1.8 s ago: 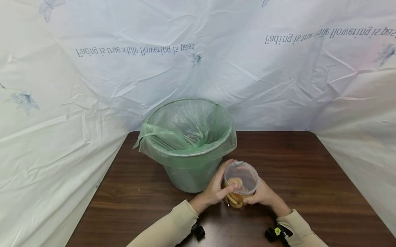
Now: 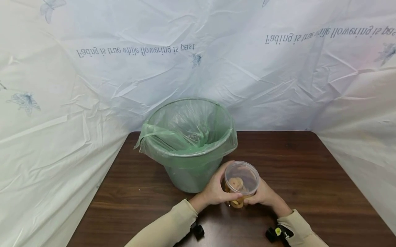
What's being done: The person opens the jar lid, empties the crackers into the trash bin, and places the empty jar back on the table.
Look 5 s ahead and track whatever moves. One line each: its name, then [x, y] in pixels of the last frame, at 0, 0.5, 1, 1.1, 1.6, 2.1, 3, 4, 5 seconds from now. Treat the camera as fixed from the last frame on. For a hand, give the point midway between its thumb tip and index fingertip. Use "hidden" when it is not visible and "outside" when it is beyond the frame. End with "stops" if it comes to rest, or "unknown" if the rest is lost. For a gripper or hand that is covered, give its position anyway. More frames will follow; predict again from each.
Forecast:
round clear plastic lid: [242, 178] [242, 177] [242, 177] [242, 177] [242, 177] [241, 176] [239, 180] [236, 188] [230, 193]
left hand: [240, 179] [240, 180] [241, 179] [241, 179] [241, 179] [239, 179] [237, 182] [233, 191] [225, 196]

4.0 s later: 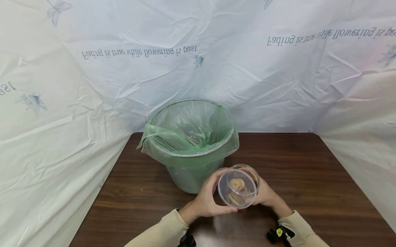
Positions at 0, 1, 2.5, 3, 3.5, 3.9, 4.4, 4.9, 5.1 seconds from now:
round clear plastic lid: [237, 189] [231, 194] [219, 198] [215, 201] [215, 205] [215, 207] [215, 208] stops
left hand: [234, 191] [226, 196] [216, 200] [213, 203] [213, 207] [213, 208] [214, 209] stops

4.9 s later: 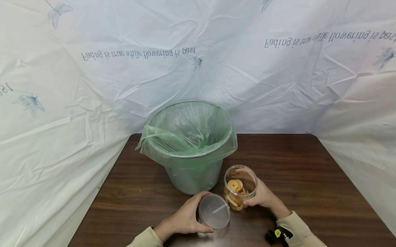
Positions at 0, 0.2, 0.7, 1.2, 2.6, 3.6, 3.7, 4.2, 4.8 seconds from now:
left hand: [214, 212] [214, 212] [212, 213] [212, 215] [210, 219] [211, 220] [211, 221] [211, 213] [211, 207]

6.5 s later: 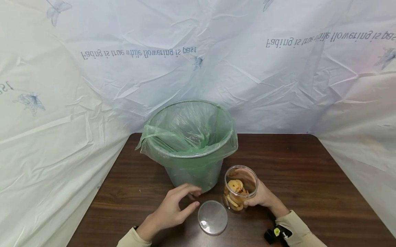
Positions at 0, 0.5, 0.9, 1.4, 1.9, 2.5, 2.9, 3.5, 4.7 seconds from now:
left hand: [202, 199] [197, 195] [194, 189] [186, 184] [177, 176] [165, 167] [153, 156] [148, 150] [140, 142]

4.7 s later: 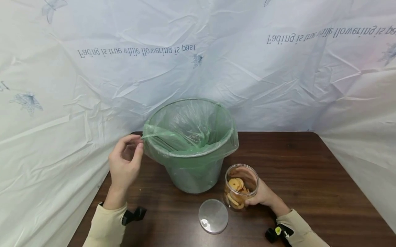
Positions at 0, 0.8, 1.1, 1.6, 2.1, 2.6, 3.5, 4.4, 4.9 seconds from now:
left hand: [140, 142] [140, 135] [140, 134] [143, 130] [147, 128] [148, 128] [150, 132] stops

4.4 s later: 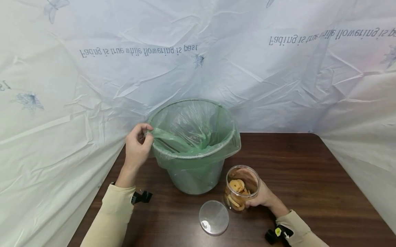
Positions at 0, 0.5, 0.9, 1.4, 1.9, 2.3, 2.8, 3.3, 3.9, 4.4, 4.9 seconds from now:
clear plastic jar of crackers: [241, 188] [240, 189] [240, 187] [243, 185] [245, 180] [247, 178] [250, 176] [252, 174] [253, 171] [255, 168] [257, 167]
right hand: [244, 186] [243, 185] [243, 184] [245, 180] [248, 177] [249, 174] [252, 172] [253, 171] [255, 168] [257, 166] [259, 164]

